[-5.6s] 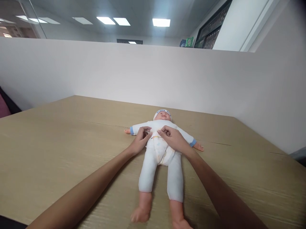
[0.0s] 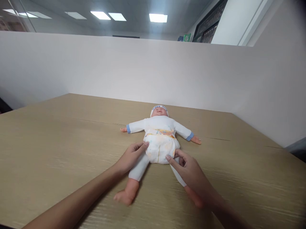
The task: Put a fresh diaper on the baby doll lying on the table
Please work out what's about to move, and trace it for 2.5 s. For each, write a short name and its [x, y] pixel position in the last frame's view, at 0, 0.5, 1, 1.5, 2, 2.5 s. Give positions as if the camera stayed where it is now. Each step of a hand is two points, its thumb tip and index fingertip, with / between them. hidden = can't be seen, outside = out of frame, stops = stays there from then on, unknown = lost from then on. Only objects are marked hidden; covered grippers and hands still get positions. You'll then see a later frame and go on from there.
left hand: [151, 143]/[151, 153] [152, 146]/[151, 151] [152, 148]/[152, 151] [150, 147]/[149, 147] [142, 139]/[141, 141] [143, 132]/[140, 126]
right hand: [167, 157]/[172, 163] [169, 157]/[171, 161] [169, 158]/[173, 162] [171, 158]/[173, 157] [180, 149]/[182, 149] [178, 134]/[183, 126]

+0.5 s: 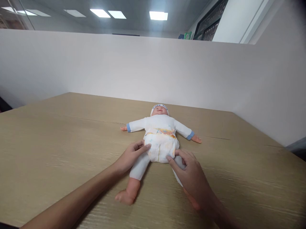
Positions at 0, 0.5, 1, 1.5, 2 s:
left hand: [152, 145]/[151, 150] [152, 147]/[152, 150] [150, 146]/[149, 146] [142, 138]/[141, 140] [143, 131]/[140, 125]
right hand: [169, 156]/[172, 160] [169, 157]/[173, 161] [172, 157]/[173, 156] [181, 148]/[182, 148] [179, 133]/[183, 125]

